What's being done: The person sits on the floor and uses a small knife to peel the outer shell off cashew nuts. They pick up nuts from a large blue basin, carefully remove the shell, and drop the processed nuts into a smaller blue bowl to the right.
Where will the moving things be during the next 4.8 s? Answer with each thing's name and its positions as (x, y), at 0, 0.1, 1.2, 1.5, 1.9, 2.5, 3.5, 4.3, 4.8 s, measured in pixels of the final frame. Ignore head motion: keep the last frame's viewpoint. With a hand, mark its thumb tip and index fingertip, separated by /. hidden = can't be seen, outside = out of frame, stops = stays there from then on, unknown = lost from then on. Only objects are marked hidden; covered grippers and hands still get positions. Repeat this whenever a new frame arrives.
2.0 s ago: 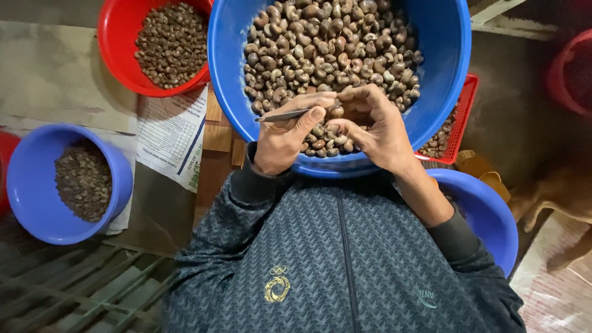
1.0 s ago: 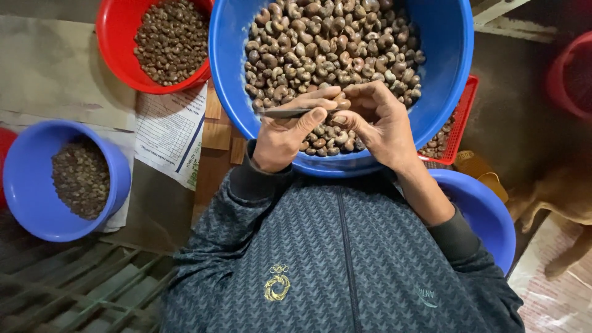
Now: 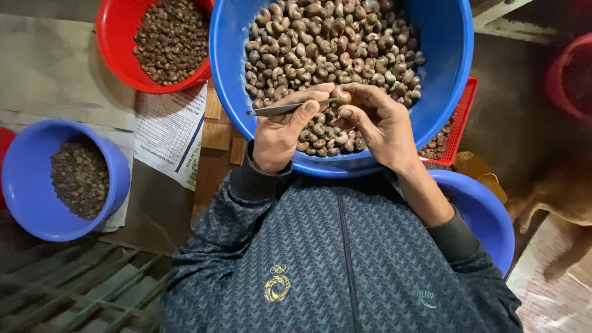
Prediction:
small metal knife: (289, 108) (290, 109) (289, 105) (290, 108) (291, 108) (295, 110) (298, 111) (303, 113) (305, 113)
brown cashew nut: (342, 95) (342, 94) (341, 98) (340, 98) (340, 97) (338, 102) (336, 108) (336, 111) (335, 113)
left hand: (314, 103)/(323, 95) (316, 103)/(324, 94) (317, 103)/(325, 93) (321, 104)/(328, 94) (320, 103)/(326, 93) (321, 107)/(330, 99) (328, 108)/(333, 98) (335, 110)/(335, 104) (335, 109)/(336, 104)
right hand: (338, 109)/(340, 89) (339, 110)/(341, 88) (339, 110)/(343, 86) (340, 111)/(339, 96) (340, 110)/(345, 82) (337, 114)/(333, 102) (336, 119)/(333, 106) (334, 124)/(335, 111) (330, 128)/(336, 122)

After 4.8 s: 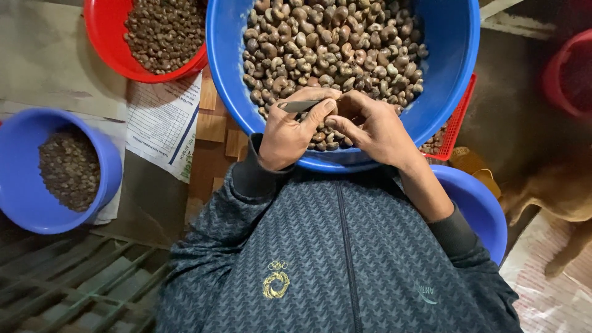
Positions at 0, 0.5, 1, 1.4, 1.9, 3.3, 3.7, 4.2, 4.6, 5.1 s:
brown cashew nut: (336, 106) (336, 107) (331, 111) (345, 96) (350, 91) (353, 94) (352, 97) (351, 97) (350, 97) hidden
left hand: (336, 102)/(338, 97) (337, 103)/(341, 99) (323, 93)/(335, 87) (329, 96)/(340, 85) (333, 98)/(340, 84) (340, 102)/(349, 91) (337, 105)/(343, 95) (337, 103)/(344, 93) (333, 100)/(341, 91) (330, 112)/(336, 100)
right hand: (330, 122)/(336, 116) (328, 126)/(338, 120) (326, 127)/(333, 118) (338, 108)/(341, 94) (344, 102)/(345, 81) (344, 106)/(350, 82) (338, 110)/(348, 85) (338, 107)/(347, 89) (341, 104)/(343, 93) (469, 148)/(468, 145)

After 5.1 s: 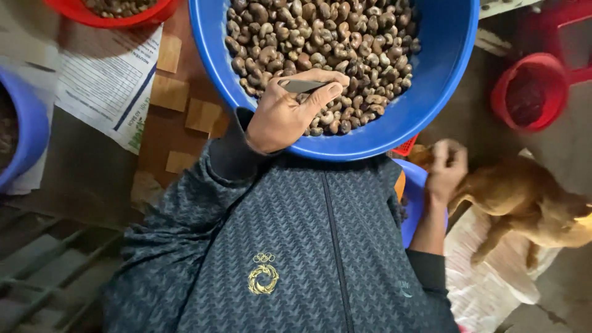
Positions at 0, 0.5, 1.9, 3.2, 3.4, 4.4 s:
small metal knife: (305, 86) (295, 74) (298, 67) (319, 78) (316, 73) (315, 82)
brown cashew nut: hidden hidden (370, 52) (359, 67) (357, 67) (355, 73)
left hand: (339, 93)/(345, 80) (325, 81)/(333, 68) (332, 61)/(347, 48) (347, 75)/(361, 62) (348, 74)/(361, 63) (354, 77)/(365, 65)
right hand: (441, 146)/(441, 144) (425, 169)/(431, 171) (373, 55)/(372, 47) (360, 78)/(361, 61) (360, 79)/(362, 63) (356, 84)/(363, 65)

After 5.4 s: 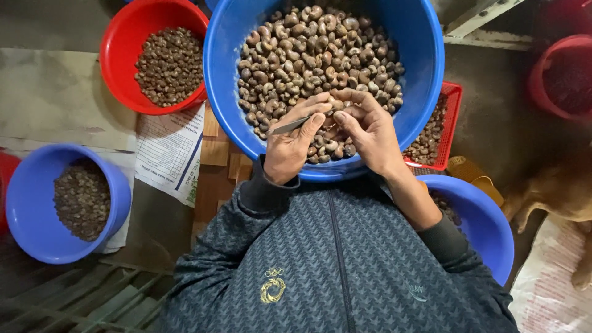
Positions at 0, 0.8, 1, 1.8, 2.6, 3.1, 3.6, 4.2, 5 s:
small metal knife: (296, 124) (292, 123) (296, 127) (294, 127) (294, 128) (295, 126) (295, 126) (300, 130) (308, 132)
brown cashew nut: (336, 105) (334, 111) (333, 111) (335, 108) (335, 112) (334, 114) (333, 114) (333, 119) (340, 120)
left hand: (323, 115)/(330, 104) (321, 112)/(329, 103) (328, 117)/(332, 107) (324, 115)/(331, 103) (326, 117)/(331, 103) (327, 115)/(331, 102) (325, 113)/(329, 100) (328, 120)/(333, 107) (332, 125)/(336, 113)
right hand: (339, 115)/(339, 92) (330, 122)/(333, 104) (333, 122)/(334, 105) (337, 118)/(334, 106) (342, 111)/(327, 117) (341, 110)/(329, 120) stops

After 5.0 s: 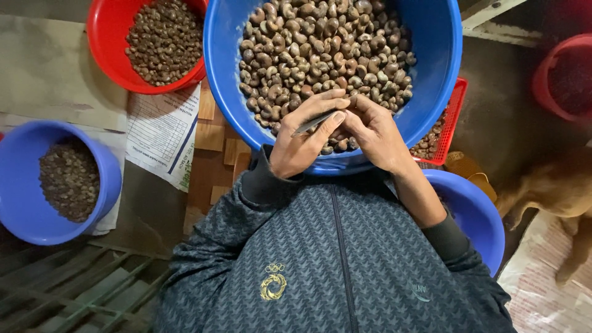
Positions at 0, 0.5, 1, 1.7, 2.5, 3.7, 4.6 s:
small metal knife: (314, 121) (314, 122) (314, 123) (311, 118) (308, 118) (302, 118) (301, 118)
right hand: (345, 112)/(337, 112) (343, 112)/(336, 112) (342, 112)/(334, 113) (341, 114)/(337, 108) (348, 107)/(338, 100) (343, 114)/(338, 98) (349, 108)/(351, 91)

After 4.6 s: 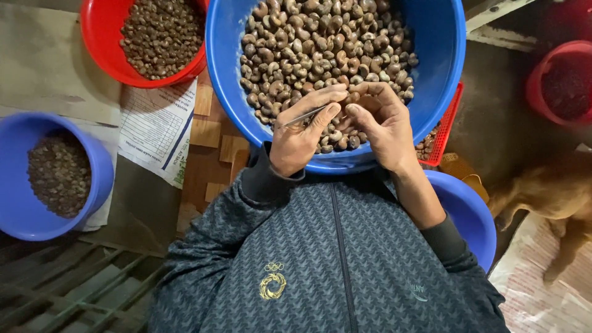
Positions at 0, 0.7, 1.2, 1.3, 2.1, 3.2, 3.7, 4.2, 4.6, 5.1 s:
small metal knife: (305, 115) (307, 112) (308, 110) (309, 113) (305, 111) (256, 85) (269, 85) (290, 98) stops
brown cashew nut: (352, 97) (353, 100) (393, 97) (430, 108) hidden hidden hidden hidden hidden hidden
grey-brown cashew nut: hidden hidden hidden hidden hidden hidden (331, 79) (341, 87) stops
left hand: (341, 106)/(346, 95) (339, 104)/(345, 93) (339, 106)/(347, 95) (342, 109)/(350, 100) (336, 111)/(343, 102) (283, 79)/(291, 72) (298, 76)/(308, 68) (325, 91)/(335, 81) (324, 93)/(337, 86) (326, 94)/(338, 85)
right hand: (352, 107)/(354, 89) (356, 105)/(356, 90) (396, 101)/(406, 88) (431, 115)/(442, 104) (434, 203)/(436, 202) (341, 97)/(347, 83) (326, 91)/(331, 70) (337, 98)/(340, 75) stops

